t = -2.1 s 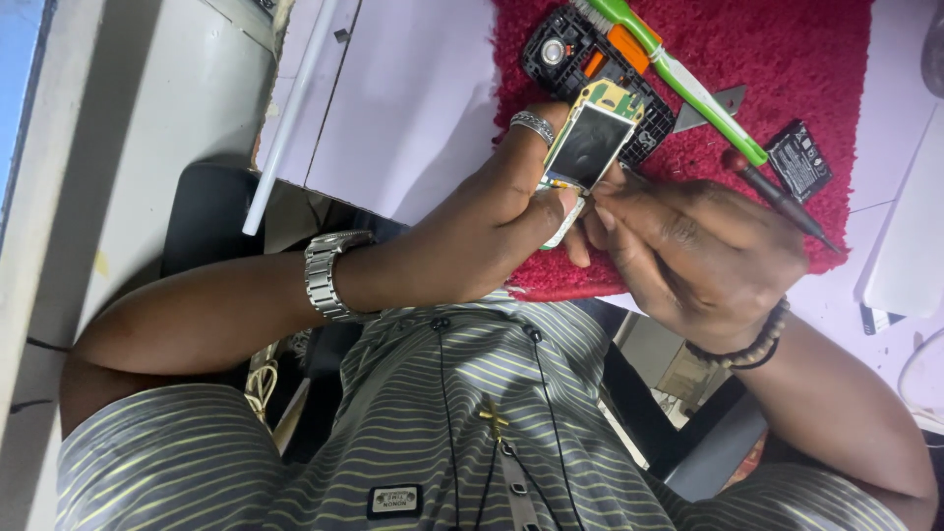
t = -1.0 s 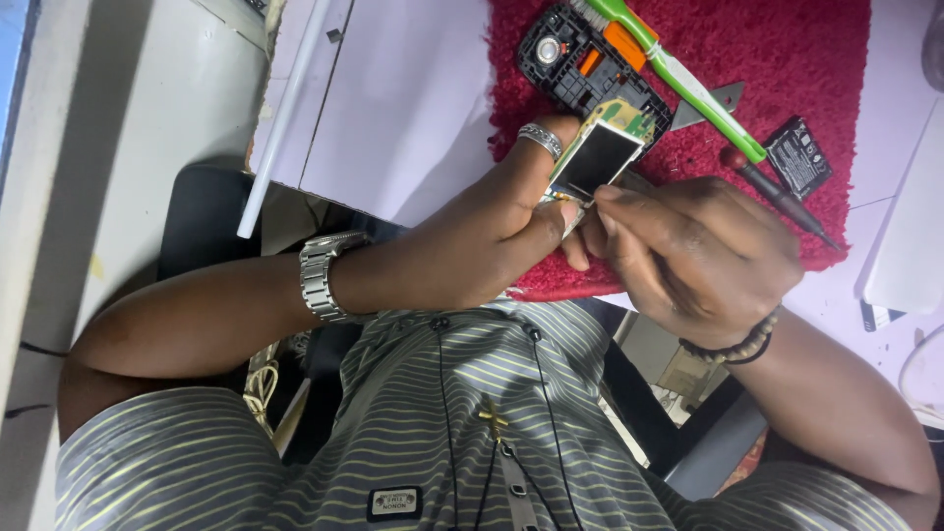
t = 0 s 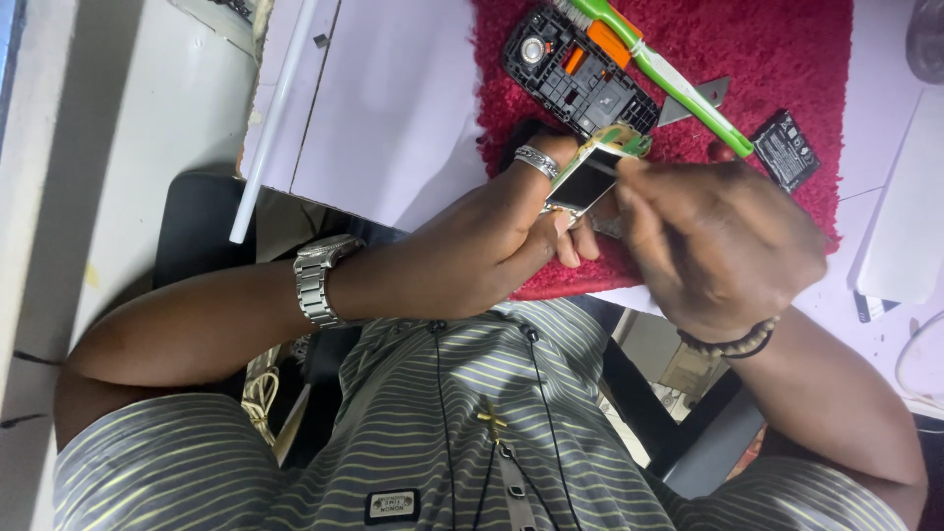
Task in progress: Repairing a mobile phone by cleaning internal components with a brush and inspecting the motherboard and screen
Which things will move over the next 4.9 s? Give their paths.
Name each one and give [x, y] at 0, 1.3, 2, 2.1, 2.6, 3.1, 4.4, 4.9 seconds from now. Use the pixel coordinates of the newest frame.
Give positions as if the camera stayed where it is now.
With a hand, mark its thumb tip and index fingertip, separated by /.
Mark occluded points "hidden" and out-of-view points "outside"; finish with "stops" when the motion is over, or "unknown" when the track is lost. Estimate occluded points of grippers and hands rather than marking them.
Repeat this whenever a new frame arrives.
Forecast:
phone motherboard with screen: [583, 189] [542, 138] [545, 139] [544, 139] [547, 144] [549, 146] [589, 137] [600, 206]
thin metal needle: hidden [572, 190] [572, 191] [571, 191] [572, 200] hidden [807, 139] [729, 179]
left hand: [571, 227]/[601, 159] [544, 202]/[566, 127] [544, 200]/[564, 129] [547, 200]/[565, 130] [546, 203]/[567, 136] [540, 208]/[573, 143] [598, 153]/[616, 94] [573, 220]/[612, 169]
right hand: [635, 180]/[633, 178] [601, 208]/[604, 202] [587, 208]/[594, 199] [590, 208]/[596, 201] [591, 214]/[593, 210] [587, 215]/[587, 209] [650, 209]/[738, 174] [711, 239]/[772, 225]

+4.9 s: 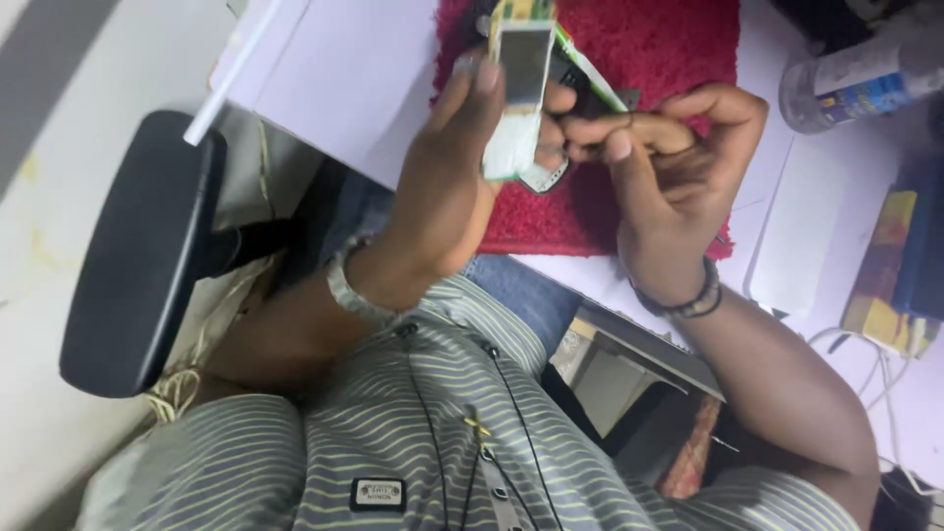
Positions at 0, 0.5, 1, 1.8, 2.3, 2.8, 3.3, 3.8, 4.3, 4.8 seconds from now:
phone motherboard with screen: [521, 86] [463, 101] [494, 128] [514, 112] stops
thin metal needle: [630, 82] [600, 127] [610, 124] [572, 155] [555, 154] [549, 147] [550, 148] [547, 148] [553, 153] [542, 151]
left hand: [493, 74]/[534, 68] [418, 86]/[512, 56] [461, 115]/[547, 93] [470, 86]/[563, 83] [483, 89]/[569, 88] stops
right hand: [618, 131]/[663, 113] [625, 115]/[629, 113] [601, 120]/[617, 118] [584, 152]/[609, 154] [577, 154]/[571, 159] [572, 155]/[556, 158] [576, 151]/[566, 157] [569, 157]/[552, 163] [574, 156]/[563, 161] [566, 161]/[555, 160]

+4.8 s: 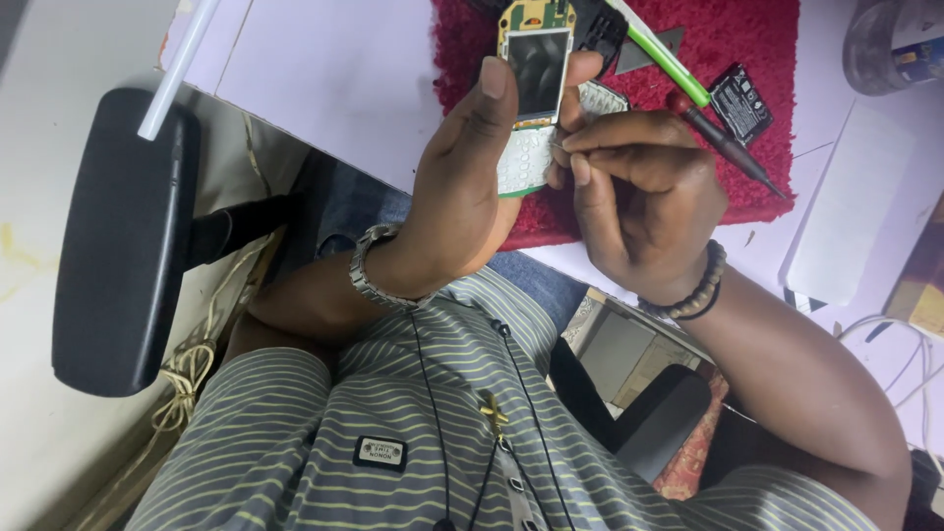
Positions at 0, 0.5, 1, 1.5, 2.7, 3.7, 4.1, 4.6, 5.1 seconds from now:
phone motherboard with screen: [533, 96] [532, 98] [523, 97] [525, 97] [514, 92] stops
thin metal needle: [559, 143] [559, 147] [575, 161] [566, 164] [561, 163] [556, 159] [555, 157] [555, 156] [560, 170]
left hand: [490, 74]/[591, 60] [488, 74]/[590, 61] [480, 75]/[583, 60] [477, 76]/[581, 61] [464, 70]/[572, 56] stops
right hand: [587, 157]/[574, 151] [587, 154]/[567, 156] [600, 161]/[585, 164] [585, 167]/[577, 174] [586, 167]/[583, 177] [577, 162]/[570, 166] [577, 161]/[571, 164] [576, 158]/[567, 163] [581, 172]/[578, 179]

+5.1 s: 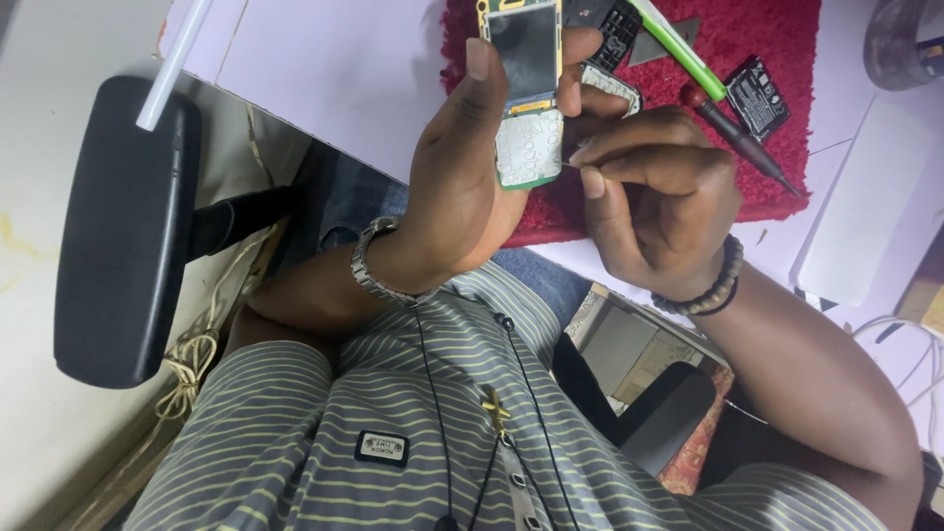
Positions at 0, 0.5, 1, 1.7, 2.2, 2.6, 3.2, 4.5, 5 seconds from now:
phone motherboard with screen: [525, 77] [522, 77] [521, 77] [527, 78] [526, 80] [526, 80] [530, 80] [556, 49] [543, 58]
thin metal needle: [569, 165] [564, 164] [565, 173] [547, 183] [543, 180] [536, 180] [540, 178] hidden hidden
left hand: [476, 54]/[585, 39] [471, 55]/[583, 40] [470, 56]/[583, 58] [477, 59]/[579, 42] [480, 60]/[583, 58] [478, 59]/[579, 54] [480, 59]/[581, 57] [475, 99]/[532, 104] [489, 48]/[595, 36]
right hand: [591, 168]/[588, 175] [583, 168]/[576, 174] [583, 179]/[579, 184] [569, 194]/[561, 198] [565, 189]/[559, 194] [558, 188]/[554, 190] [561, 186]/[560, 188] [626, 159]/[620, 134] [562, 150]/[584, 135]

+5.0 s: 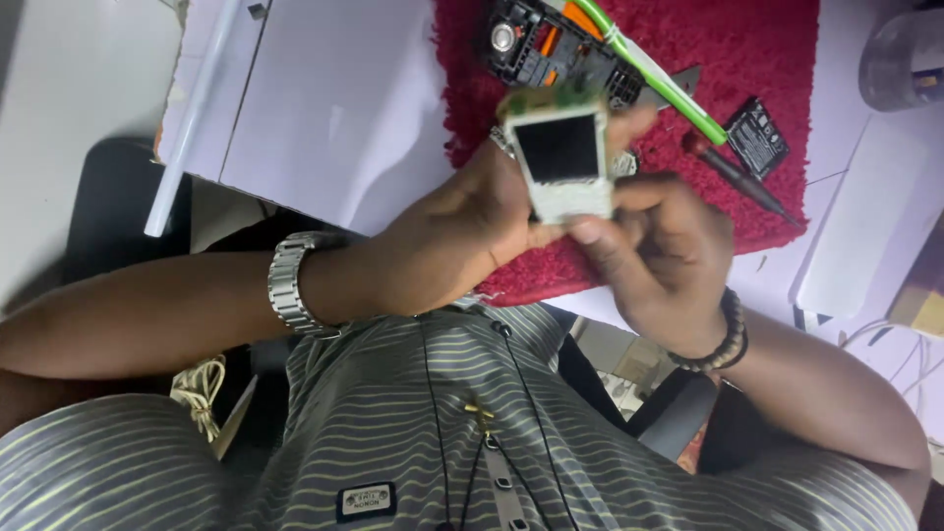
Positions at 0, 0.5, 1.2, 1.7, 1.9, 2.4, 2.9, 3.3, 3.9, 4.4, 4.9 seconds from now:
phone motherboard with screen: [559, 153] [550, 123] [549, 124] [550, 120] [552, 118] [556, 116] stops
thin metal needle: hidden hidden [643, 208] [604, 207] [601, 208] [592, 203] [590, 205] [595, 202] [592, 201] stops
left hand: [520, 191]/[611, 136] [553, 208]/[597, 125] [564, 211]/[592, 145] [559, 202]/[578, 164] [555, 201]/[569, 185] [546, 196]/[542, 205] [549, 198]/[547, 206] [556, 202]/[587, 170] stops
right hand: [578, 226]/[598, 209] [677, 213]/[675, 192] [670, 261]/[659, 247] [635, 217]/[643, 211] [633, 217]/[638, 211] [621, 210]/[635, 197] [618, 209]/[628, 202] [630, 202]/[641, 197] [619, 201]/[617, 198] [629, 189]/[653, 181] [621, 204]/[627, 204]

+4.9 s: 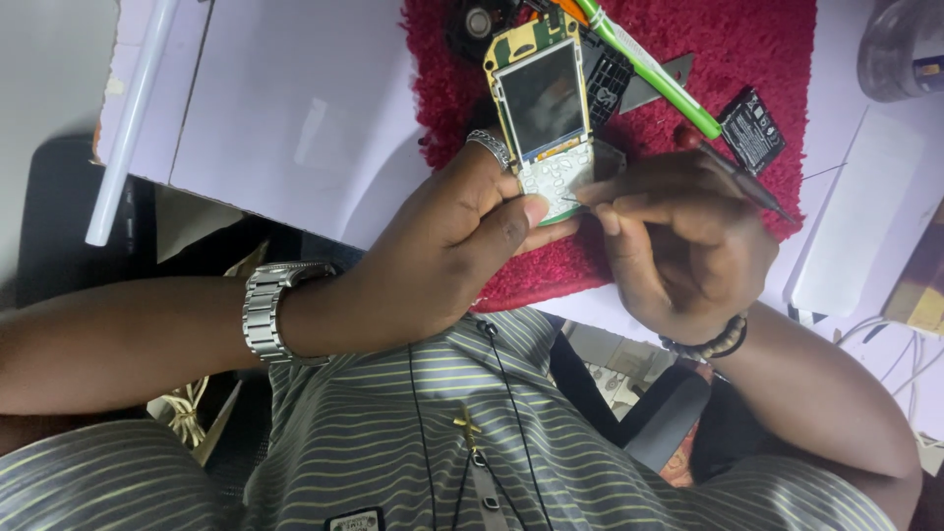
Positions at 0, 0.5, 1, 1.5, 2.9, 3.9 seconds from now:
phone motherboard with screen: [544, 117] [547, 117] [542, 115] [546, 118] [542, 134] [572, 137]
left hand: [538, 207]/[566, 173] [537, 205]/[526, 198] [540, 203]/[560, 178] [547, 209]/[579, 151] [544, 219]/[590, 166] [555, 232]/[591, 192]
right hand: [610, 210]/[616, 211] [589, 222]/[604, 232] [590, 208]/[601, 207] [609, 207]/[633, 199] [680, 156]/[690, 110] [571, 241]/[594, 200]

